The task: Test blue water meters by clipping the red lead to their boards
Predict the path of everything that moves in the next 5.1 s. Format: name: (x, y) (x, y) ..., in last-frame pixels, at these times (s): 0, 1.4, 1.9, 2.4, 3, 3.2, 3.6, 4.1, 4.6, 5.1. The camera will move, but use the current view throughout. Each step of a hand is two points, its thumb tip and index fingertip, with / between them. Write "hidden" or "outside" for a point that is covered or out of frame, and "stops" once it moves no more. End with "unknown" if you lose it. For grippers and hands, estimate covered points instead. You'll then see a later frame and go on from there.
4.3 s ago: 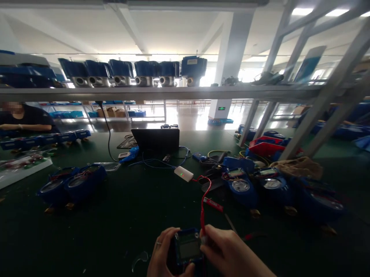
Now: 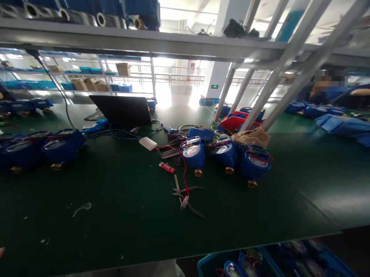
blue water meter: hidden (132, 218) (101, 220) (117, 225) (90, 219) (93, 221) (99, 222) stops
red-handled cutting pliers: (187, 199) (187, 199) (187, 199) (187, 199) (187, 199) (187, 199) (189, 194) (214, 183) (155, 211) (135, 223)

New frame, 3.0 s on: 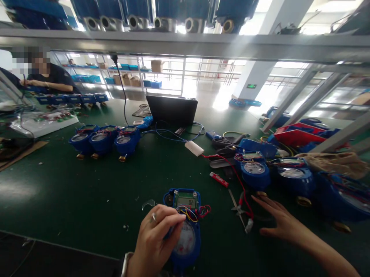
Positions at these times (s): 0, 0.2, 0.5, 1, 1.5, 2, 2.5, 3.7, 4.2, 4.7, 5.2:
red test lead with clip: (243, 190) (243, 190) (243, 190) (243, 190) (243, 190) (243, 190) (243, 190) (239, 190) (235, 172) (222, 167) (214, 167)
red-handled cutting pliers: (246, 215) (246, 215) (252, 216) (317, 224) (255, 243) (230, 247) (207, 250) (215, 237) stops
left hand: (179, 220)/(186, 218) (191, 211)/(196, 209) (184, 212)/(194, 212) (184, 215)/(187, 220) (183, 222)/(188, 226) stops
right hand: (265, 229)/(252, 196) (271, 223)/(249, 199) (268, 226)/(259, 222) (307, 232)/(307, 248) (261, 273)/outside unknown

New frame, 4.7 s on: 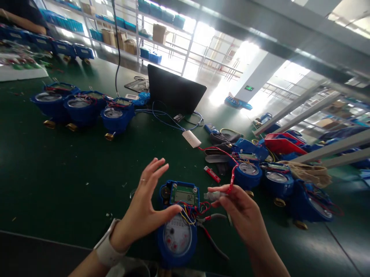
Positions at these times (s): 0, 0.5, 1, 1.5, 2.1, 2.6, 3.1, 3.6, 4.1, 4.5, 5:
red test lead with clip: (235, 167) (228, 166) (223, 166) (224, 165) (222, 165) (222, 164) (223, 164) stops
right hand: (218, 196)/(215, 191) (213, 207)/(210, 201) (210, 206)/(205, 202) (208, 204)/(204, 202) (205, 201)/(202, 199) stops

